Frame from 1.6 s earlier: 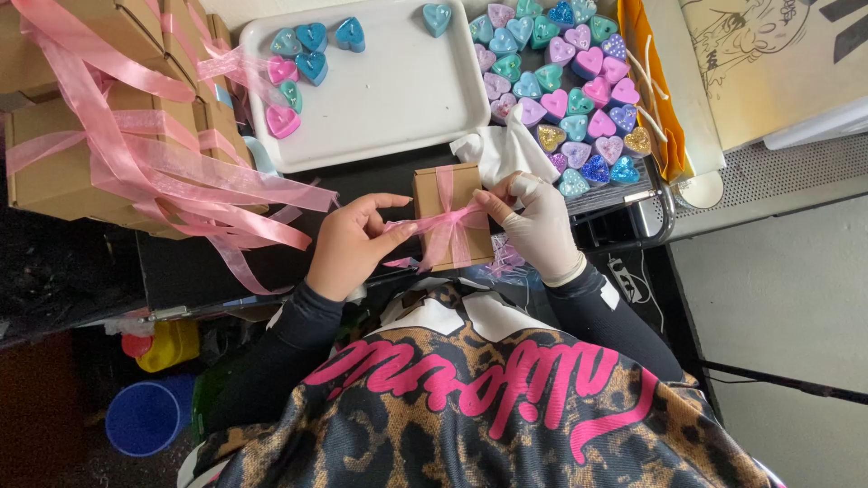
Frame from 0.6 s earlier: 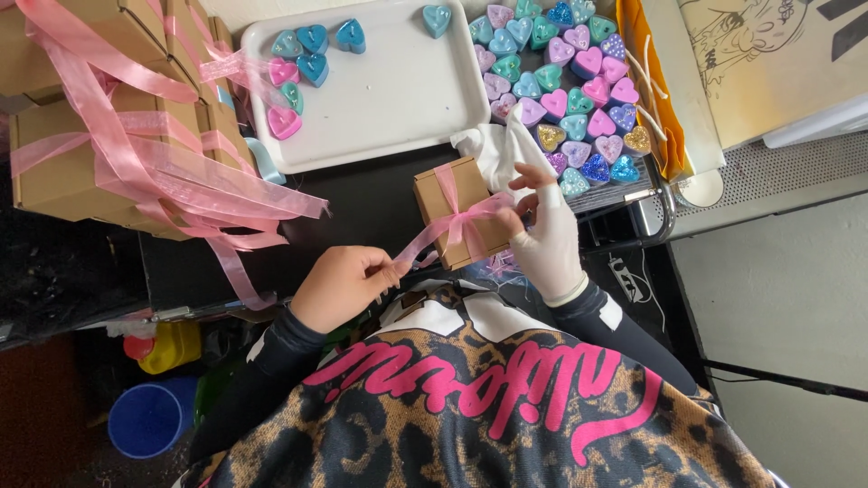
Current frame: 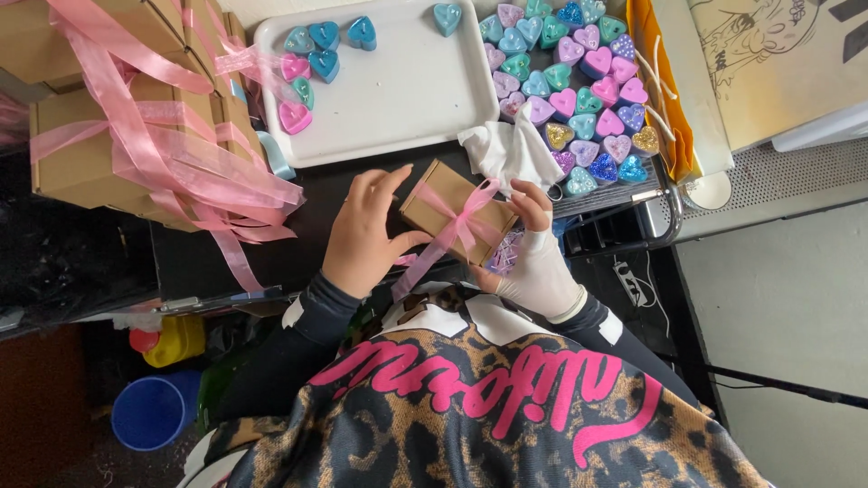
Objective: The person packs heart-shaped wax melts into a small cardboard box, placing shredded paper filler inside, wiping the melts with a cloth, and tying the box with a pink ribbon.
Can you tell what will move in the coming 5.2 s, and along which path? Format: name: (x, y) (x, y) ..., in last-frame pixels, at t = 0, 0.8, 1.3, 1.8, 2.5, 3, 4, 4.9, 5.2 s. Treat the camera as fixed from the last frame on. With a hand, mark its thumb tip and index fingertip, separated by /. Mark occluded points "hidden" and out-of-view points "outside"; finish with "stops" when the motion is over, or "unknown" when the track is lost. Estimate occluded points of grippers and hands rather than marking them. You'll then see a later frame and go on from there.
cardboard box tied with pink ribbon: (458, 213) (280, 224) (151, 107) (196, 104) stops
open cardboard box with lid flaps: hidden hidden hidden hidden hidden hidden (462, 312) (485, 189) (485, 189)
left hand: (426, 237)/(406, 167) (245, 305)/(150, 231) (103, 182)/outside (203, 266)/(177, 280) (355, 236)/(337, 216) (359, 221)/(338, 198) (402, 360)/(420, 355) (428, 269)/(440, 257) (456, 314)/(466, 307)
right hand: (473, 271)/(515, 195) (471, 226)/(469, 182) (461, 222)/(453, 198) (449, 212)/(443, 195) (446, 201)/(440, 185) (446, 215)/(444, 195) (560, 176)/(547, 166) (536, 241)/(542, 227) (513, 240)/(518, 225)

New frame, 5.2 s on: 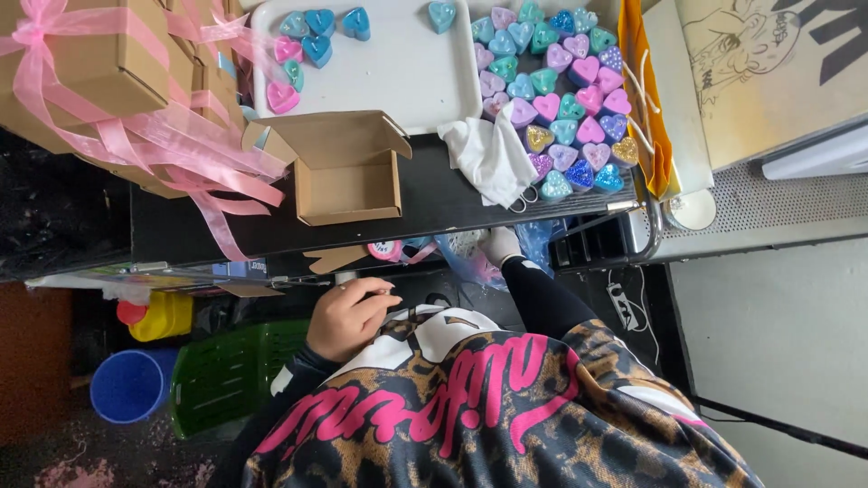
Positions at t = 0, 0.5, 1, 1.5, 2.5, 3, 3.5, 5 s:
clump of white shredded paper: hidden hidden (468, 246) (479, 243) (489, 242) (477, 247) (482, 252) (495, 272)
left hand: (382, 301)/(393, 295) (445, 255)/(447, 269) (467, 220)/(479, 223) (466, 215)/(479, 216) (490, 226)/(492, 215) (468, 234)/(470, 215) (461, 214)/(473, 216) (519, 237)/(544, 249)
right hand: (480, 240)/(487, 226) (477, 244)/(480, 226) (476, 250)/(469, 234) (489, 257)/(492, 244) (488, 239)/(513, 207) (506, 259)/(499, 241) (509, 228)/(498, 221) (500, 289)/(506, 273)

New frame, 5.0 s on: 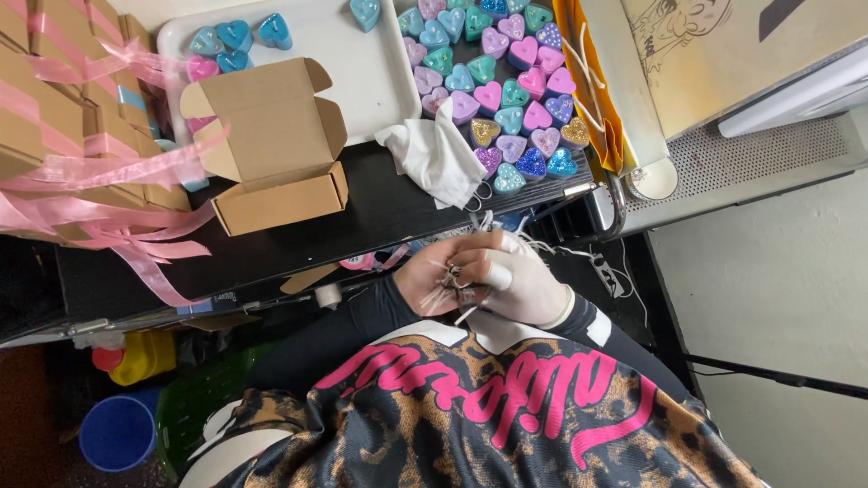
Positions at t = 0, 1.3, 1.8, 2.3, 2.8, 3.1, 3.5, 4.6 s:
open cardboard box with lid flaps: (271, 155) (271, 155) (271, 155) (271, 155) (271, 155) (295, 116) (330, 138) (334, 149)
clump of white shredded paper: (454, 278) (355, 229) (341, 226) (326, 223) (311, 219) (287, 206) (379, 165) (347, 177)
left hand: (475, 236)/(502, 244) (329, 196)/(351, 198) (338, 196)/(374, 138) (330, 182)/(365, 134) (248, 197)/(283, 196) (222, 204)/(245, 190) (343, 180)/(341, 147) (375, 290)/(389, 274)
right hand: (461, 295)/(461, 280) (341, 197)/(292, 153) (312, 260)/(275, 192) (333, 292)/(296, 240) (323, 191)/(304, 130) (355, 194)/(329, 170) (378, 233)/(362, 194) (444, 221)/(451, 214)

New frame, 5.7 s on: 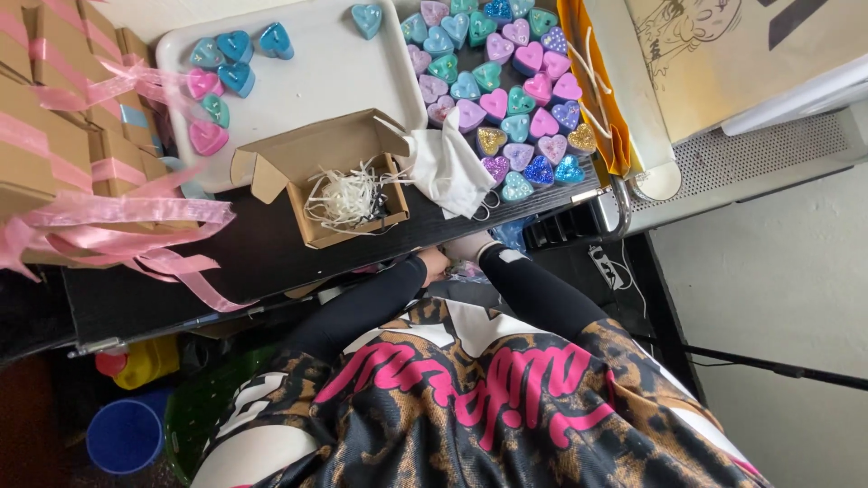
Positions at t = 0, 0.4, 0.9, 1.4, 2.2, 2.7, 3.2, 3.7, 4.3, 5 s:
open cardboard box with lid flaps: (336, 179) (336, 179) (336, 179) (336, 179) (336, 179) (336, 179) (336, 179) (336, 179) (327, 160) (266, 169)
clump of white shredded paper: (346, 197) (346, 197) (346, 197) (346, 197) (346, 197) (346, 197) (346, 197) (346, 197) (339, 184) (361, 241)
bunch of white and black shredded paper: hidden hidden (452, 252) (466, 246) (555, 270) (575, 274) (468, 290) (389, 196) (348, 194) (356, 243)
left hand: (452, 262)/(451, 248) (436, 231)/(455, 235) (450, 233)/(462, 235) (460, 229)/(474, 229) (459, 229)/(469, 227) (454, 229)/(461, 227) (486, 255)/(520, 268) (347, 233)/(379, 205) (329, 227)/(314, 196) (325, 236)/(370, 200)
right hand: (444, 240)/(441, 235) (445, 243)/(446, 227) (447, 256)/(455, 235) (464, 242)/(462, 228) (567, 262)/(558, 258) (625, 280)/(602, 278) (497, 310)/(496, 301) (398, 232)/(406, 215) (357, 195)/(344, 178) (360, 254)/(366, 201)

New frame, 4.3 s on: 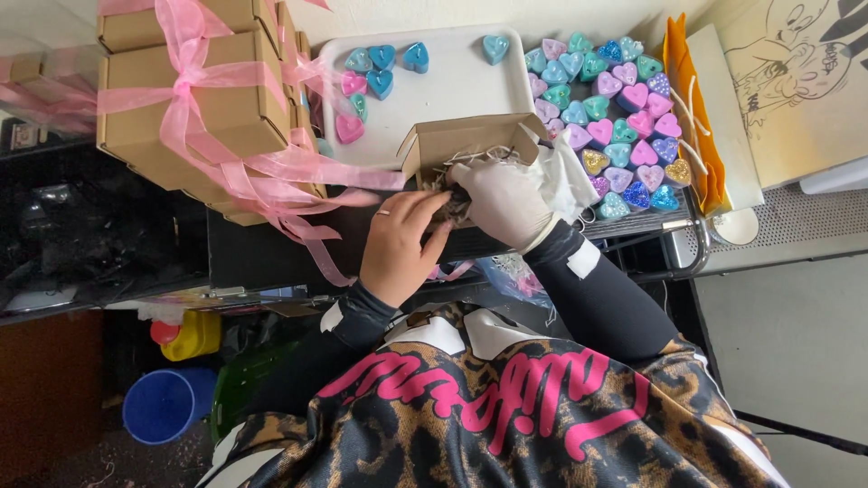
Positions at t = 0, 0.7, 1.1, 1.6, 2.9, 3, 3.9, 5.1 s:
clump of white shredded paper: (450, 187) (478, 241) (467, 216) (472, 226) (470, 220) (470, 220) hidden (465, 194)
bunch of white and black shredded paper: (458, 197) (479, 241) (471, 216) (473, 225) (470, 220) (470, 219) hidden (466, 193)
left hand: (446, 223)/(442, 192) (450, 229)/(490, 205) (462, 215)/(471, 174) (407, 177)/(461, 130) (464, 221)/(492, 183) (443, 196)/(481, 182) (436, 200)/(482, 167) (441, 198)/(455, 167)
right hand: (467, 199)/(459, 182) (489, 251)/(500, 203) (476, 276)/(503, 238) (468, 282)/(447, 261) (441, 260)/(428, 202) (466, 233)/(462, 170) (430, 298)/(407, 263) (486, 184)/(487, 177)

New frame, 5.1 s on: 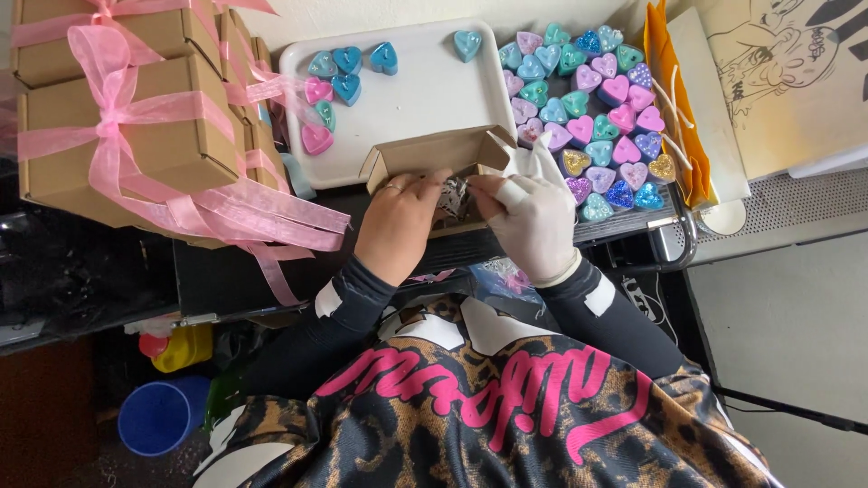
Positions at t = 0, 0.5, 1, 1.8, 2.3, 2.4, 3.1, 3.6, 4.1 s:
left hand: (430, 203)/(443, 171) (448, 228)/(442, 211) (452, 238)/(443, 216) (453, 243)/(442, 209) (465, 246)/(456, 207) (461, 242)/(451, 200) (455, 238)/(455, 215) (461, 240)/(451, 210) (469, 245)/(449, 229)
right hand: (474, 189)/(476, 181) (463, 234)/(470, 203) (477, 236)/(470, 210) (467, 237)/(459, 204) (468, 240)/(459, 205) (467, 237)/(457, 198) (474, 237)/(468, 213) (478, 235)/(470, 210) (479, 243)/(477, 215)

